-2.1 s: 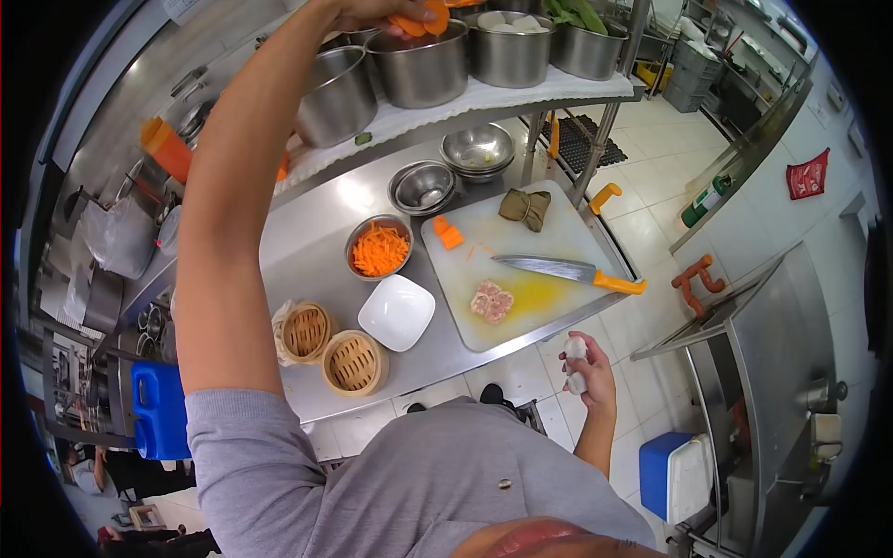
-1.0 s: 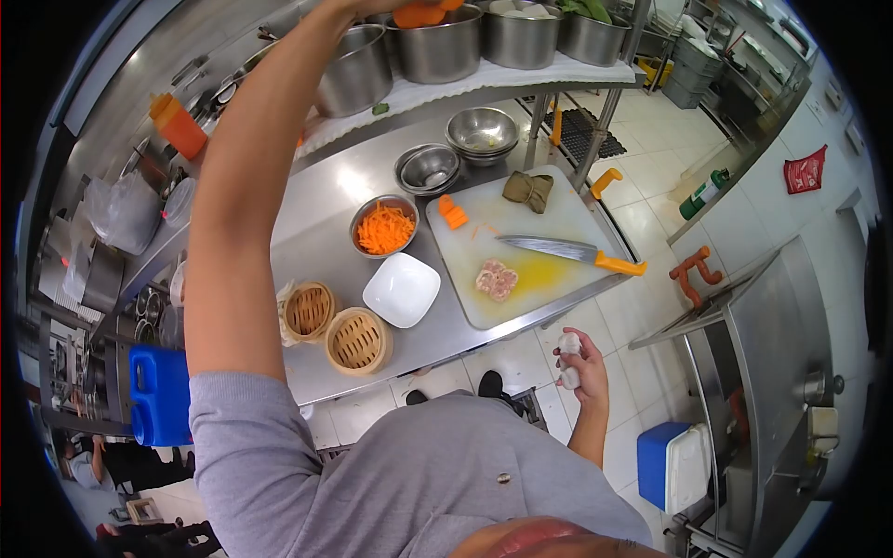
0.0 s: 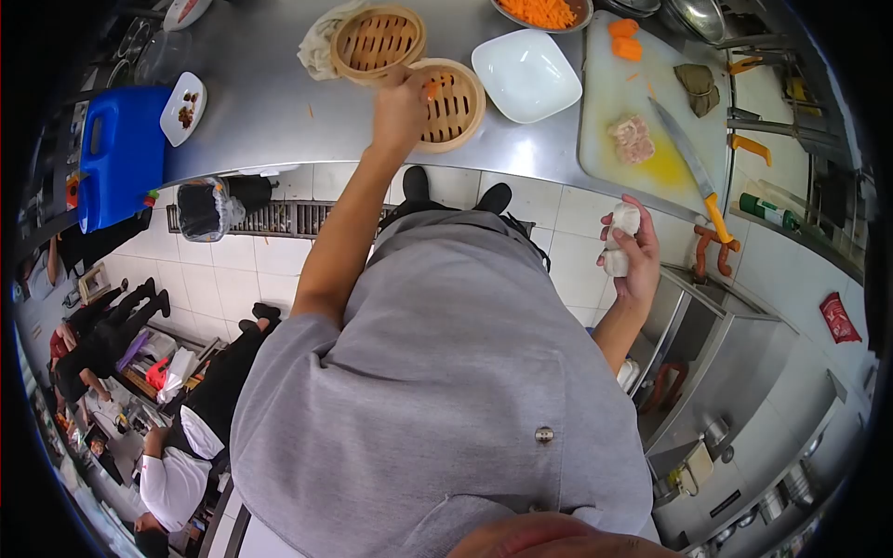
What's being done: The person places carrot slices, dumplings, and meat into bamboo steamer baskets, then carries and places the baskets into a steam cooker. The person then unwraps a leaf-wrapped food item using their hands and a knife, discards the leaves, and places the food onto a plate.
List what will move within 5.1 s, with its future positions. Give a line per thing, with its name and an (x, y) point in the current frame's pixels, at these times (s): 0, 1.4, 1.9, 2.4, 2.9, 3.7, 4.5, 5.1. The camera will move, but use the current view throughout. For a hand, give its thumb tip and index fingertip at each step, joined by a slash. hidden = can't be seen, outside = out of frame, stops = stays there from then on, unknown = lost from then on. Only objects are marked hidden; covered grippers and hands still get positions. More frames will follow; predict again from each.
carrot slices: (430, 88) (443, 114) (444, 111) (441, 114) (437, 117) (437, 117) (437, 117) hidden
white dumpling: (627, 219) (616, 215) (573, 176) (501, 134) (407, 94) (428, 105) (413, 104) (413, 103)
white dumpling: (619, 240) (609, 236) (572, 200) (518, 154) (461, 91) (448, 97) stops
white dumpling: (615, 262) (608, 258) (576, 224) (522, 187) (475, 125) hidden (477, 92) (439, 120)
left hand: (424, 87)/(425, 74) (430, 104)/(430, 96) (430, 103)/(436, 87) (474, 118)/(470, 97) (412, 97)/(399, 81) (418, 104)/(420, 84) (405, 115)/(405, 85) (404, 110)/(405, 84)
right hand: (616, 229)/(625, 197) (607, 226)/(616, 194) (566, 193)/(568, 154) (498, 152)/(495, 119) (443, 94)/(447, 84) (454, 101)/(435, 88) (472, 98)/(461, 86) (448, 132)/(454, 110)

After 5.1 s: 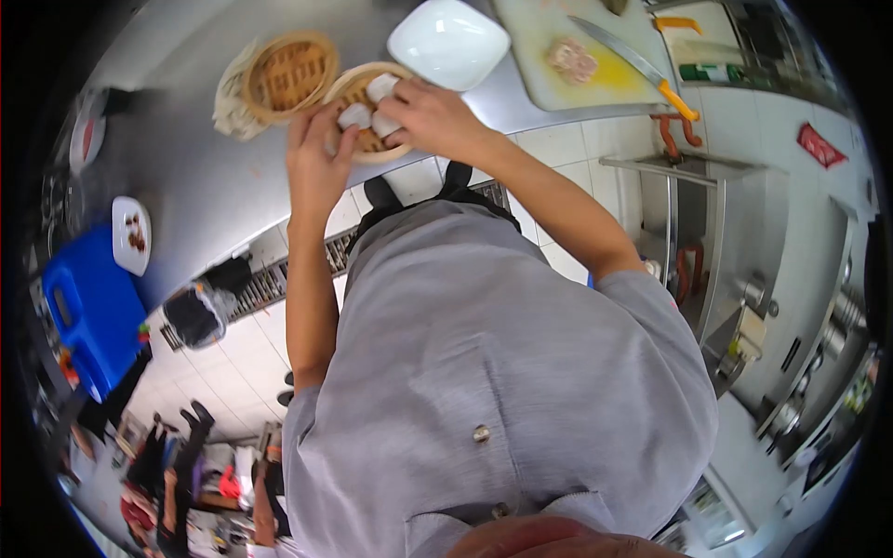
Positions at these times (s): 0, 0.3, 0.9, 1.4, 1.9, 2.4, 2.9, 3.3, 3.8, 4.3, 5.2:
pink meat pieces: (572, 60) (572, 60) (588, 59) (369, 46) (258, 63) (266, 63) (278, 48) (290, 56) (261, 57) (271, 74) (291, 71)
left hand: (352, 128)/(340, 103) (446, 80)/(439, 55) (584, 19)/(575, 37) (301, 29)/(332, 31) (255, 86)/(256, 54) (261, 83)/(257, 60) (264, 82)/(253, 65) (273, 82)/(259, 63) (248, 51)/(244, 37) (254, 93)/(259, 66) (257, 100)/(252, 101)
right hand: (402, 130)/(399, 106) (573, 60)/(597, 63) (593, 47)/(595, 37) outside/(376, 19) (264, 81)/(259, 55) (265, 77)/(259, 46) (283, 43)/(287, 13) (301, 60)/(282, 42) (259, 80)/(258, 45) (277, 75)/(271, 64) (421, 110)/(434, 118)

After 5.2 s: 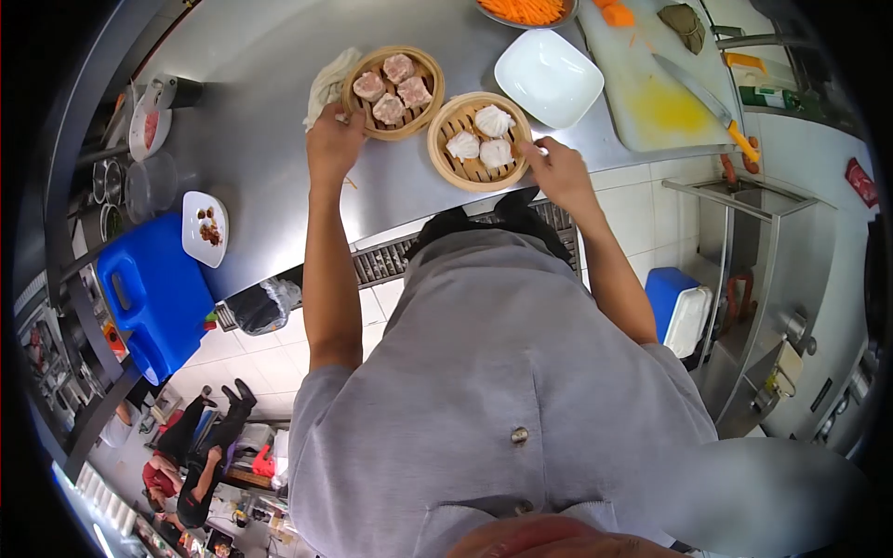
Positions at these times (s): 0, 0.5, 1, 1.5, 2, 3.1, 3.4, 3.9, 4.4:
white dumpling: (463, 145) (578, 225) (790, 237) (821, 178) hidden hidden hidden hidden hidden
white dumpling: (493, 121) (613, 190) (801, 235) (829, 184) hidden hidden hidden hidden hidden
white dumpling: (495, 153) (614, 225) (794, 250) (824, 192) hidden hidden hidden hidden hidden
pink meat pieces: (392, 88) (412, 182) (757, 131) (807, 79) hidden hidden hidden hidden hidden
light bamboo steamer basket: (480, 141) (585, 211) (788, 237) (820, 183) hidden hidden hidden hidden hidden
darker bamboo steamer basket: (393, 92) (407, 184) (743, 130) (809, 83) hidden hidden hidden hidden hidden
left hand: (358, 114)/(349, 113) (381, 213)/(370, 218) (756, 132)/(743, 122) (803, 68)/(798, 65) unknown
right hand: (526, 146)/(535, 153) (635, 214)/(631, 211) (795, 250)/(789, 257) (823, 198)/(820, 202) (815, 78)/(812, 80) unknown

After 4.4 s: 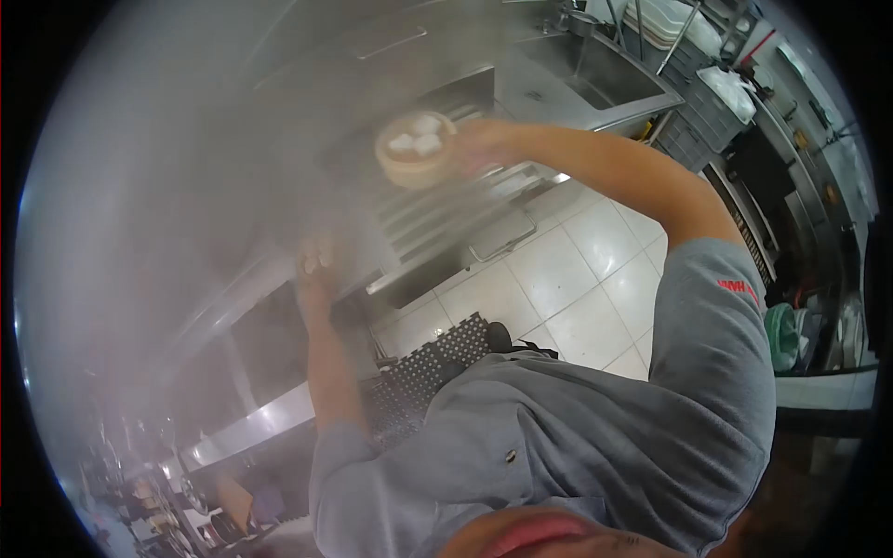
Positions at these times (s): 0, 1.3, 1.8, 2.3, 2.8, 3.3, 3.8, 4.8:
white dumpling: (402, 142) (379, 120) hidden hidden hidden hidden hidden hidden
white dumpling: (426, 126) (403, 105) hidden hidden hidden hidden hidden hidden
white dumpling: (427, 144) (399, 118) hidden hidden hidden hidden hidden hidden
pink meat pieces: (317, 255) (422, 181) hidden hidden hidden hidden hidden hidden
light bamboo steamer basket: (417, 148) (396, 124) hidden hidden hidden hidden hidden hidden
darker bamboo steamer basket: (320, 258) (424, 184) hidden hidden hidden hidden hidden hidden
steel steam cooker drawer: (481, 240) (484, 214) (421, 139) hidden hidden hidden hidden hidden
left hand: (331, 266)/(318, 253) (356, 198)/(358, 212) (394, 509)/(400, 501) (487, 555)/(493, 549) outside outside outside outside
right hand: (463, 157)/(458, 156) (492, 222)/(482, 252) (421, 122)/(417, 142) (427, 423)/(446, 411) outside outside outside outside

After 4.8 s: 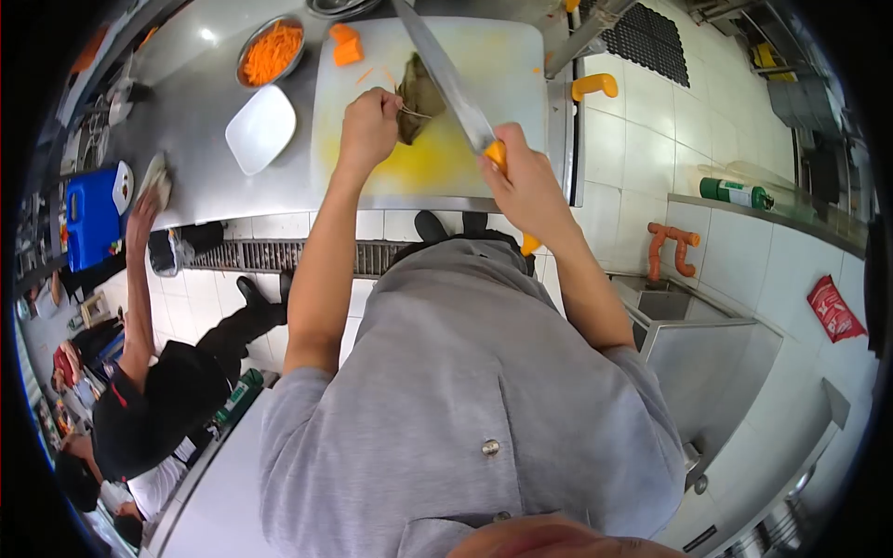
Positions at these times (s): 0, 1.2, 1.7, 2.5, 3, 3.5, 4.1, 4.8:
knife with orange handle: (470, 119) (509, 111) (499, 82) (507, 89) stops
leaf-wrapped rice parcel: (417, 98) (444, 123) (444, 123) (444, 123) (444, 123) (444, 123) (452, 90) (449, 96)
thin string: (412, 110) (392, 106) (321, 85) (206, 248) hidden hidden hidden hidden
left hand: (395, 100)/(394, 104) (348, 84)/(359, 92) unknown
right hand: (486, 163)/(501, 148) (526, 165)/(535, 151) (519, 131)/(520, 113) (241, 220)/(228, 208) (215, 200)/(216, 184) (454, 155)/(480, 135) (461, 114)/(474, 99) (519, 159)/(527, 157)

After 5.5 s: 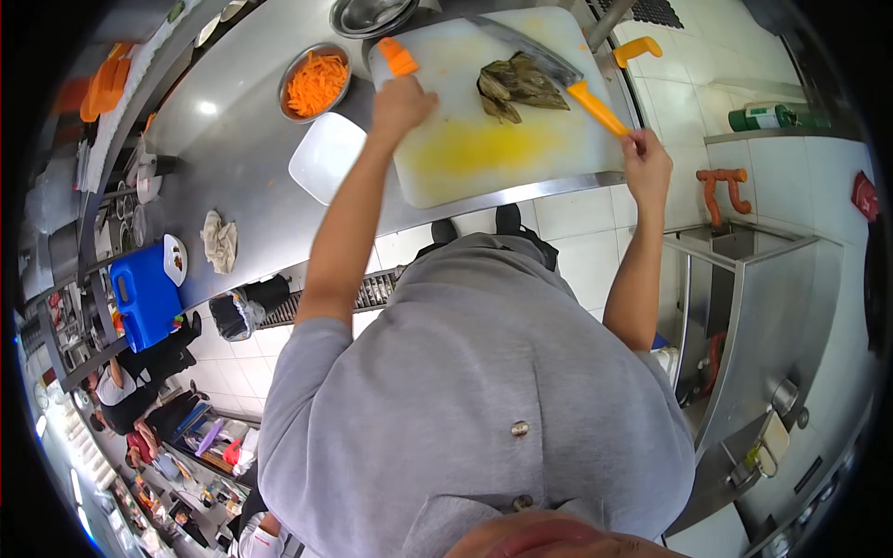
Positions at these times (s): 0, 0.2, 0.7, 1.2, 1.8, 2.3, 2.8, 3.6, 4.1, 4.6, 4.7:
leaf-wrapped rice parcel: (518, 86) (518, 86) (518, 86) (504, 86) (485, 94) (507, 89) (484, 89) (497, 87) (507, 93) (511, 87) (514, 88)
left hand: (425, 93)/(411, 94) (441, 101)/(426, 99) (334, 74)/(324, 68) (491, 91)/(471, 77) (460, 91)/(463, 90) (456, 60)/(452, 63) (448, 93)/(443, 72) (434, 97)/(448, 70) (452, 87)/(443, 74) (441, 105)/(435, 103) (438, 108)/(432, 106)
right hand: (629, 141)/(634, 147) (616, 226)/(629, 228) (608, 244)/(620, 232) (517, 95)/(515, 64) (508, 83)/(496, 69) (563, 69)/(566, 44) (534, 106)/(525, 89) (549, 128)/(537, 120) (475, 86)/(467, 67) (538, 36)/(534, 36) (567, 44)/(564, 43)

